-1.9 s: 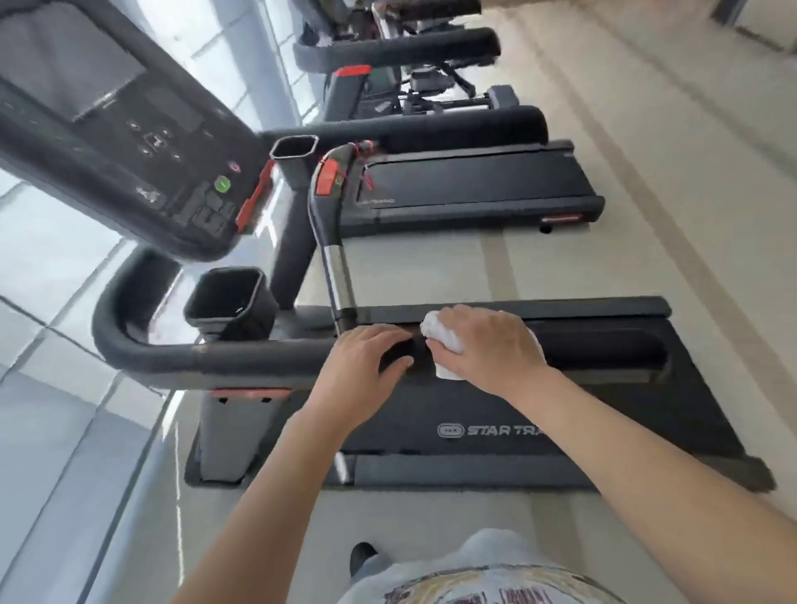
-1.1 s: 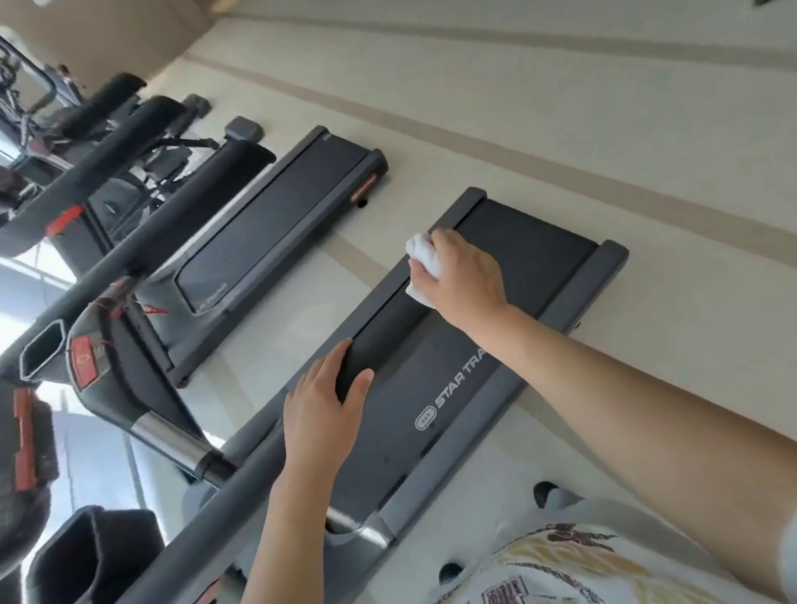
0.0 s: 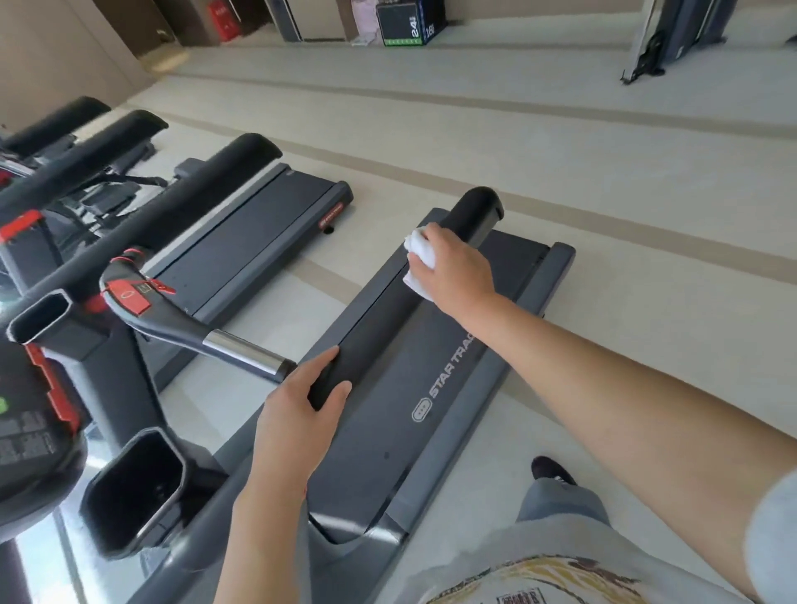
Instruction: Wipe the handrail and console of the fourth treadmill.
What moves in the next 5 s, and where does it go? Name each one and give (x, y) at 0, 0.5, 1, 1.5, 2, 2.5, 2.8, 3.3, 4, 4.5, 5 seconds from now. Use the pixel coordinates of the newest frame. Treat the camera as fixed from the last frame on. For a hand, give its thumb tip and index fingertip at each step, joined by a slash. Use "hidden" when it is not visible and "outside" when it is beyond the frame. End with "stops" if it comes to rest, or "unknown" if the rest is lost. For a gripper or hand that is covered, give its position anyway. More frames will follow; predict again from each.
small white towel: (420, 257) (395, 294) (334, 352) (425, 231) (285, 399) (319, 362) (285, 368) (151, 333) (220, 362) (166, 334) (177, 339)
left hand: (343, 382)/(336, 346) (341, 397)/(324, 359) (358, 374)/(332, 361) (362, 364)/(327, 357) (287, 440)/(276, 419) (220, 401)/(227, 389) (192, 386)/(198, 372) (195, 391)/(205, 382) (194, 399)/(200, 388) (194, 397)/(201, 387) (201, 398)/(202, 387)
right hand: (420, 252)/(424, 253) (383, 298)/(389, 283) (335, 365)/(340, 346) (418, 226)/(436, 228) (274, 411)/(282, 394) (309, 363)/(328, 352) (275, 377)/(276, 362) (138, 343)/(142, 324) (219, 371)/(210, 357) (157, 347)/(150, 328) (169, 350)/(165, 334)

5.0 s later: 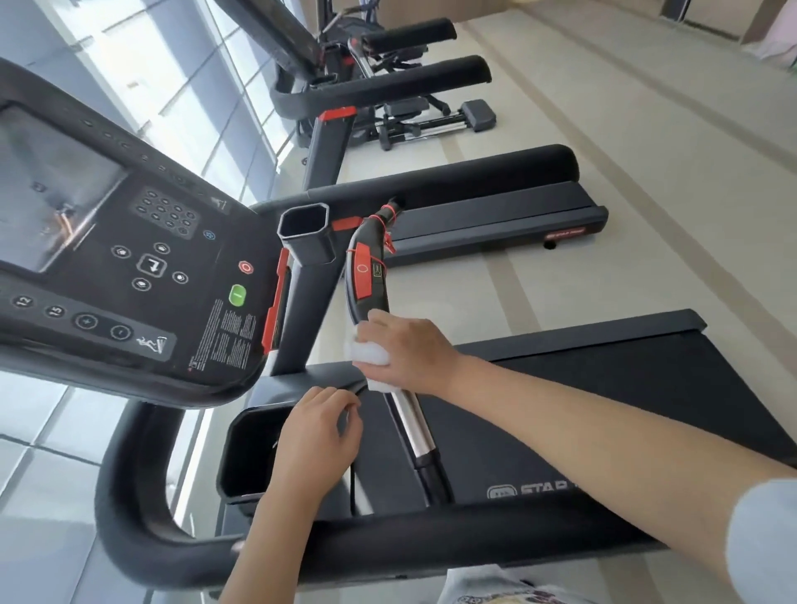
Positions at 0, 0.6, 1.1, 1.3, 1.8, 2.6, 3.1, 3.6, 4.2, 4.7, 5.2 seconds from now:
small white towel: (370, 355) (393, 441) (389, 427) (388, 444) (290, 452) (223, 495) (281, 422) (237, 498) (204, 471) (230, 527) (364, 524)
left hand: (351, 416)/(358, 408) (351, 416)/(355, 411) (315, 444)/(321, 422) (274, 489)/(282, 464) (196, 510)/(201, 487) (185, 538)/(193, 544) (199, 531)/(209, 538) (191, 535)/(201, 544) (184, 534)/(200, 536) (176, 541)/(189, 553) (303, 520)/(320, 519)
right hand: (358, 362)/(364, 342) (385, 440)/(393, 422) (387, 439)/(386, 419) (380, 453)/(384, 435) (275, 451)/(285, 434) (202, 513)/(225, 495) (264, 419)/(287, 418) (217, 510)/(247, 494) (189, 485)/(202, 461) (206, 544)/(237, 515) (343, 530)/(357, 507)

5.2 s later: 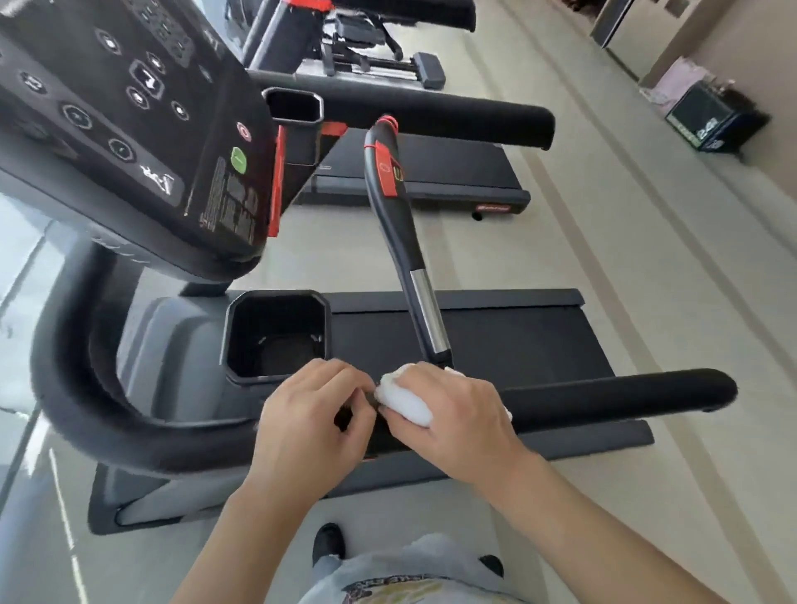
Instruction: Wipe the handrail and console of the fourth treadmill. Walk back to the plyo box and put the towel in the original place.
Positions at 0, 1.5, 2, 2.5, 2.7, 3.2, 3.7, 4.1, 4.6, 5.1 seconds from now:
small white towel: (406, 400) outside outside outside outside outside outside outside outside outside
left hand: (354, 390)/(367, 392) outside outside outside outside outside outside outside outside outside
right hand: (388, 403)/(394, 387) outside outside outside outside outside outside outside outside outside

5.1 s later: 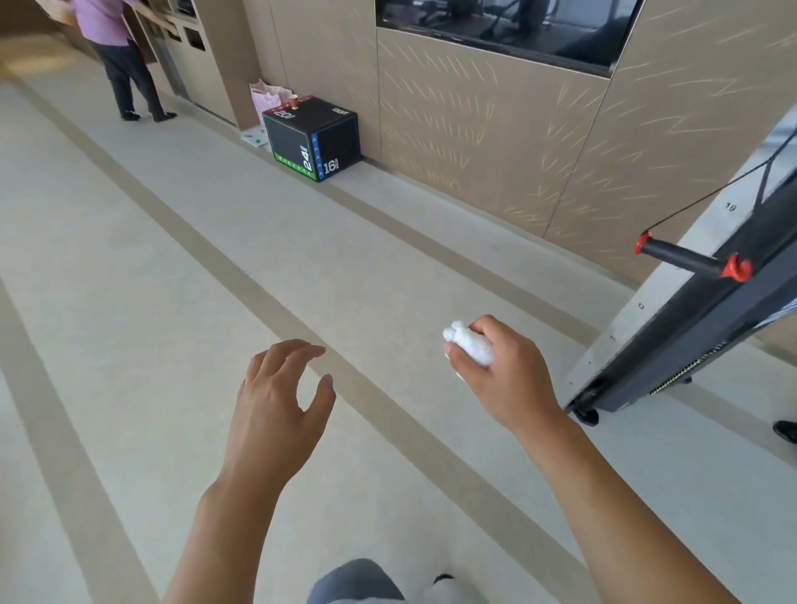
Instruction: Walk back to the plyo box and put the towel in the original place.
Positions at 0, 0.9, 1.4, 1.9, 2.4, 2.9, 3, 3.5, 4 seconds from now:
small white towel: (468, 342) (333, 167) (314, 132) (325, 92) (314, 83) (289, 55) (287, 53) (300, 41) (307, 32)
left hand: (324, 380)/(323, 354) (263, 171)/(263, 168) (257, 143)/(256, 142) (283, 100)/(280, 101) (274, 88)/(271, 90) (249, 57)/(247, 59) (249, 55)/(248, 56) (270, 44)/(269, 46) (289, 36)/(288, 37)
right hand: (453, 340)/(479, 355) (323, 165)/(339, 173) (305, 132)/(316, 137) (318, 92)/(327, 95) (307, 83)/(316, 86) (283, 57)/(290, 58) (282, 54)/(289, 55) (295, 42)/(302, 43) (302, 31)/(308, 34)

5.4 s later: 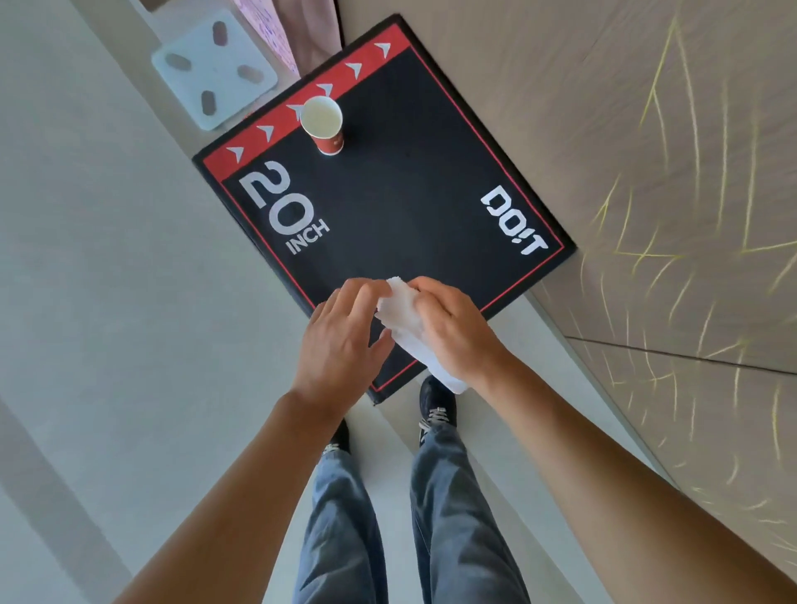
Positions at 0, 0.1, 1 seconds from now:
small white towel: (412, 326) (420, 308) (411, 258)
left hand: (382, 330)/(379, 296) (396, 308)/(394, 284) (364, 280)/(379, 266)
right hand: (420, 294)/(405, 317) (417, 271)/(405, 295) (442, 306)/(423, 282)

